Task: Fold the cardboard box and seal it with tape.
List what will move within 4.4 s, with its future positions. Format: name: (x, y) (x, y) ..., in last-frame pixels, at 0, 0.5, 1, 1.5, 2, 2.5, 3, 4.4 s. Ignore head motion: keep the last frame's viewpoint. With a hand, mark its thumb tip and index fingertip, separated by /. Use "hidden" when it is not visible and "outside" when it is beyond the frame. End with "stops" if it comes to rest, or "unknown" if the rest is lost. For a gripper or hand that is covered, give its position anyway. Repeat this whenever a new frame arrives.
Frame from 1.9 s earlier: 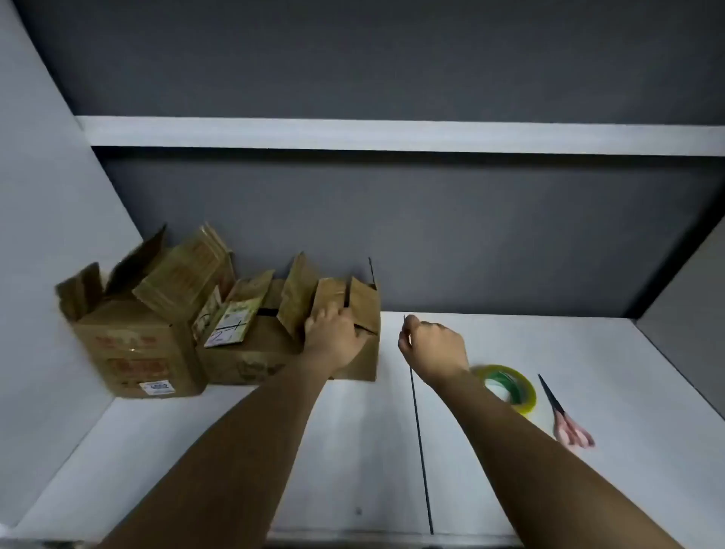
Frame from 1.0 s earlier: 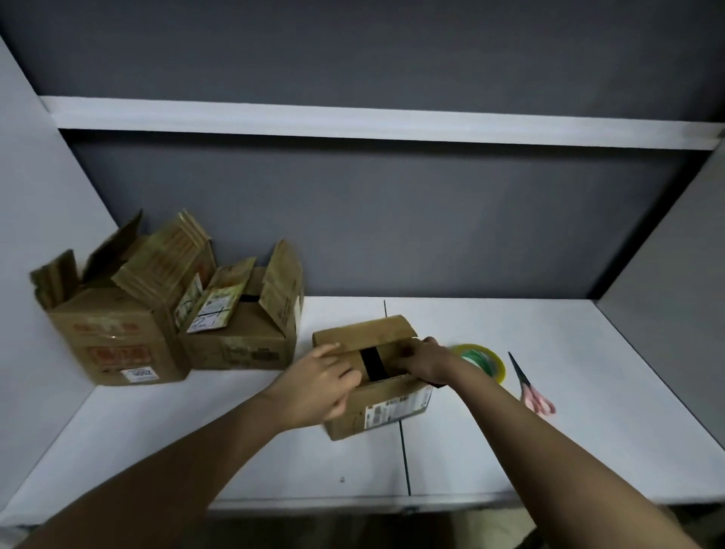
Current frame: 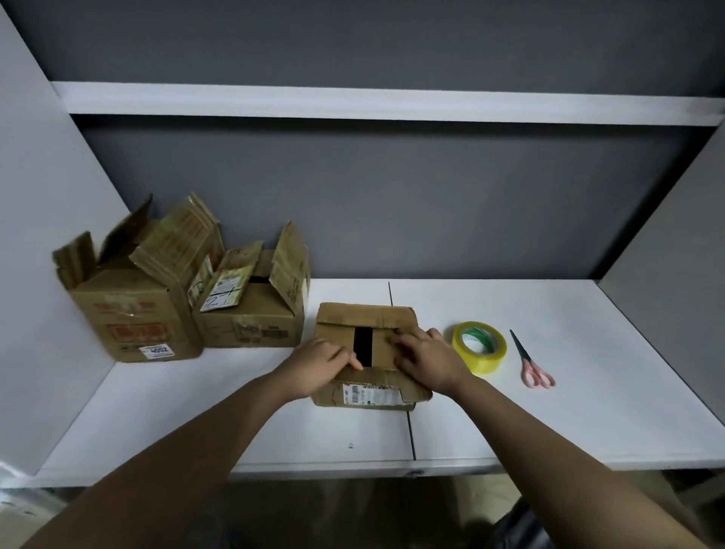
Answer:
left hand: (349, 350)/(364, 369) (356, 350)/(350, 343) (323, 336)/(322, 324) (360, 346)/(344, 347) (349, 349)/(329, 340) (387, 346)/(390, 342) (383, 342)/(383, 339) (386, 336)/(390, 334)
right hand: (398, 353)/(389, 331) (383, 336)/(360, 314) (393, 326)/(393, 310) (419, 342)/(401, 345) (406, 356)/(406, 346) (413, 362)/(403, 352) (404, 350)/(404, 347) (396, 345)/(396, 336)

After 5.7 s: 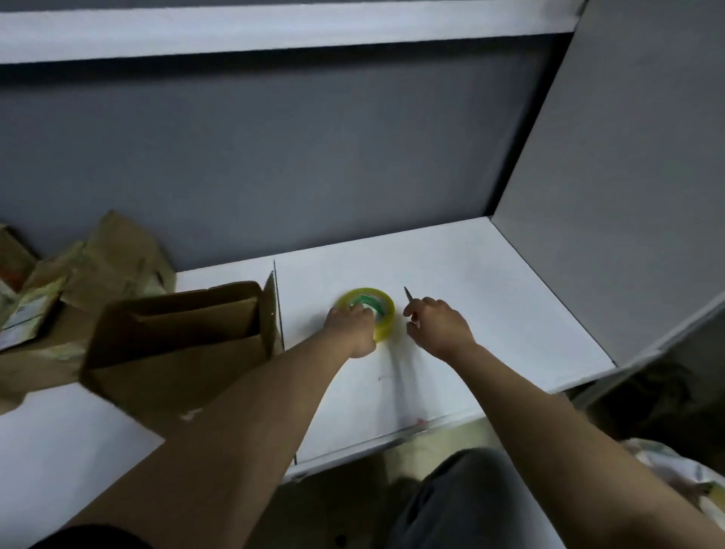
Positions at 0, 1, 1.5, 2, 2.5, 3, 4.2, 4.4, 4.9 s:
yellow roll of packing tape: (367, 311) (361, 370) (232, 473) (171, 532) (169, 504) (238, 483) (243, 446) (246, 444) (253, 439)
left hand: (371, 334)/(367, 311) (367, 374)/(373, 367) (250, 473)/(244, 444) (177, 461)/(205, 467) (169, 462)/(182, 467) (231, 430)/(250, 427) (233, 388)/(253, 409) (236, 388)/(256, 409) (241, 378)/(266, 404)
right hand: (410, 318)/(405, 307) (377, 337)/(374, 334) (264, 400)/(263, 416) (183, 391)/(196, 397) (159, 367)/(183, 371) (198, 324)/(206, 327) (219, 316)/(222, 320) (221, 318)/(224, 321) (222, 341)/(234, 337)

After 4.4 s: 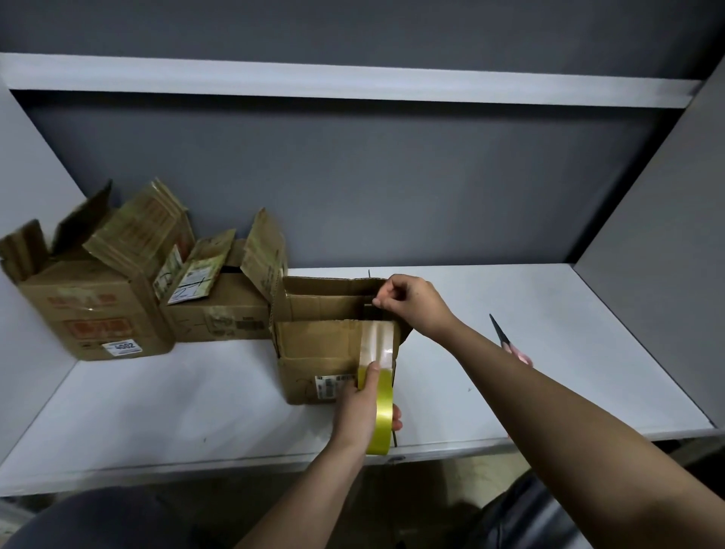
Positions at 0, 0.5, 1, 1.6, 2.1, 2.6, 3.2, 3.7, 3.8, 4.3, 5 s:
small cardboard box with white shipping label: (336, 338) (336, 338) (336, 338) (336, 338) (341, 326) (340, 326) (337, 328) (337, 323) (337, 323) (338, 330) (341, 325)
yellow roll of packing tape: (378, 409) (378, 408) (376, 405) (375, 399) (375, 400) (364, 399) (358, 414) (361, 410) (361, 409) (371, 415) (371, 408)
left hand: (376, 360)/(384, 382) (374, 354)/(387, 382) (374, 352)/(385, 380) (373, 349)/(383, 375) (376, 350)/(383, 375) (368, 369)/(373, 374) (370, 373)/(370, 386) (372, 371)/(373, 385) (372, 373)/(373, 386) (375, 389)/(378, 392) (372, 381)/(381, 388)
right hand: (374, 301)/(379, 303) (369, 320)/(376, 319) (367, 319)/(375, 320) (376, 294)/(378, 294) (372, 317)/(371, 319) (374, 319)/(377, 325) (371, 320)/(375, 326) (364, 354)/(376, 312) (364, 356)/(377, 311) (379, 357)/(377, 311) (512, 362)/(505, 353)

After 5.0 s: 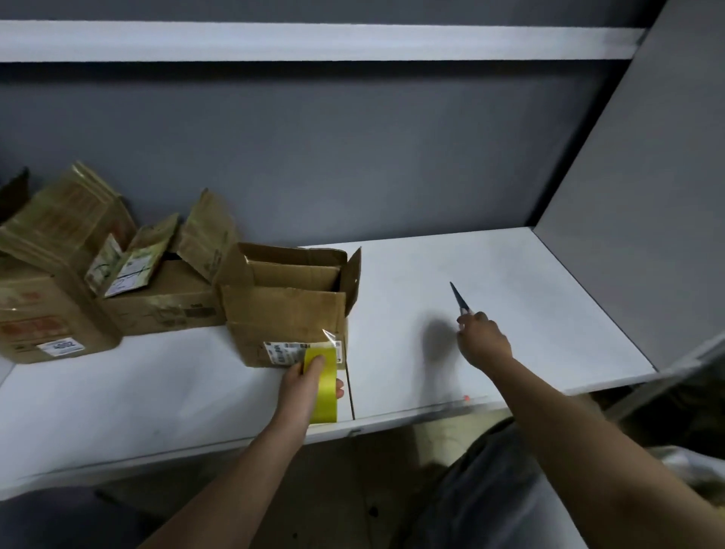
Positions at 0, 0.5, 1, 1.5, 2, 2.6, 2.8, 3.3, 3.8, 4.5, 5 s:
yellow roll of packing tape: (323, 385) (317, 385) (314, 383) (312, 385) (308, 386) (304, 388) (303, 388) (298, 391) (290, 394) (403, 380) (404, 339)
pink-handled scissors: (464, 308) (472, 301) (486, 327) (414, 361) (350, 394) (313, 357) (304, 347) (295, 351) (309, 355) (466, 371) (476, 339)
left hand: (322, 358)/(332, 364) (318, 346)/(303, 342) (311, 347)/(303, 344) (307, 350)/(299, 347) (303, 351)/(296, 347) (294, 352)/(287, 344) (288, 352)/(283, 344) (283, 354)/(278, 347) (274, 359)/(267, 351) (417, 371)/(414, 349) (431, 357)/(435, 329)
right hand: (466, 327)/(461, 319) (470, 311)/(475, 312) (466, 343)/(475, 340) (424, 358)/(446, 367) (384, 403)/(395, 400) (363, 356)/(375, 367) (358, 350)/(372, 357) (348, 358)/(356, 362) (355, 367)/(358, 364) (466, 367)/(477, 367) (477, 350)/(481, 353)

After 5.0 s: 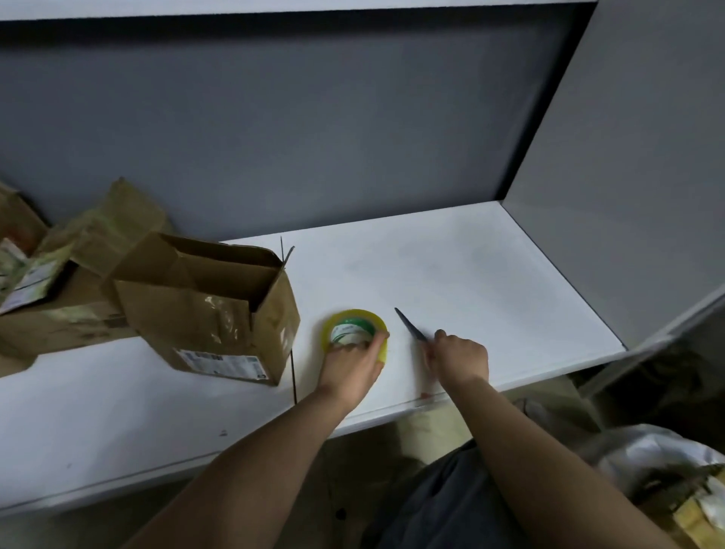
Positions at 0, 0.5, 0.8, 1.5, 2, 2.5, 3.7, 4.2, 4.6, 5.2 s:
small cardboard box with white shipping label: (206, 308) (206, 308) (206, 308) (206, 308) (203, 319) (204, 334) (195, 346) (197, 344) (199, 355) (187, 358)
yellow roll of packing tape: (353, 336) (338, 339) (343, 338) (325, 365) stops
pink-handled scissors: (421, 336) (420, 335) (279, 407) stops
left hand: (382, 354)/(385, 323) (370, 347)/(366, 319) (374, 348)/(369, 320) (309, 366)/(313, 353) (212, 318)/(212, 290) (229, 350)/(207, 306) (204, 305)/(221, 321) (192, 331)/(198, 315) (139, 359)/(134, 315) (113, 321)/(131, 328)
right hand: (435, 342)/(440, 344) (385, 367)/(379, 340) (417, 365)/(410, 350) (347, 337)/(341, 323) (223, 316)/(229, 316) (234, 360)/(247, 304) (220, 332)/(230, 322) (237, 344)/(236, 316) (234, 330)/(237, 282) (211, 330)/(215, 314)

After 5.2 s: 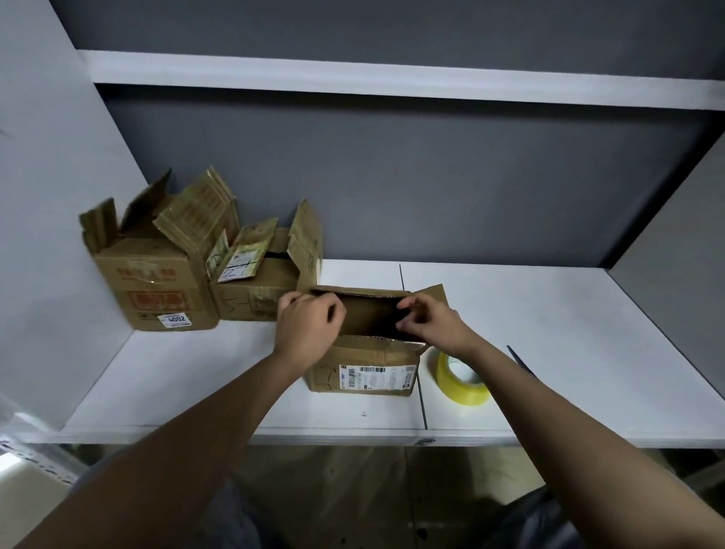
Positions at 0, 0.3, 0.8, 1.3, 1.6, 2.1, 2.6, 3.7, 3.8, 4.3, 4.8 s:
small cardboard box with white shipping label: (365, 342) (364, 331) (370, 326) (368, 322) (366, 336) (370, 344) (367, 347) (369, 357) (368, 358) (374, 357) (374, 357)
left hand: (338, 300)/(343, 308) (344, 335)/(314, 281) (351, 315)/(353, 280) (358, 306)/(351, 269) (343, 311)/(343, 277) (344, 278)/(351, 288) (340, 326)/(343, 307) (343, 333)/(344, 321) (343, 335)/(343, 322) (410, 293)/(415, 289) (481, 392)/(472, 377)
right hand: (396, 323)/(397, 311) (384, 332)/(386, 285) (418, 312)/(409, 277) (411, 330)/(409, 284) (397, 345)/(388, 320) (408, 325)/(419, 311) (400, 330)/(400, 308) (411, 338)/(400, 325) (412, 341)/(400, 324) (479, 304)/(457, 310) (532, 362)/(522, 350)

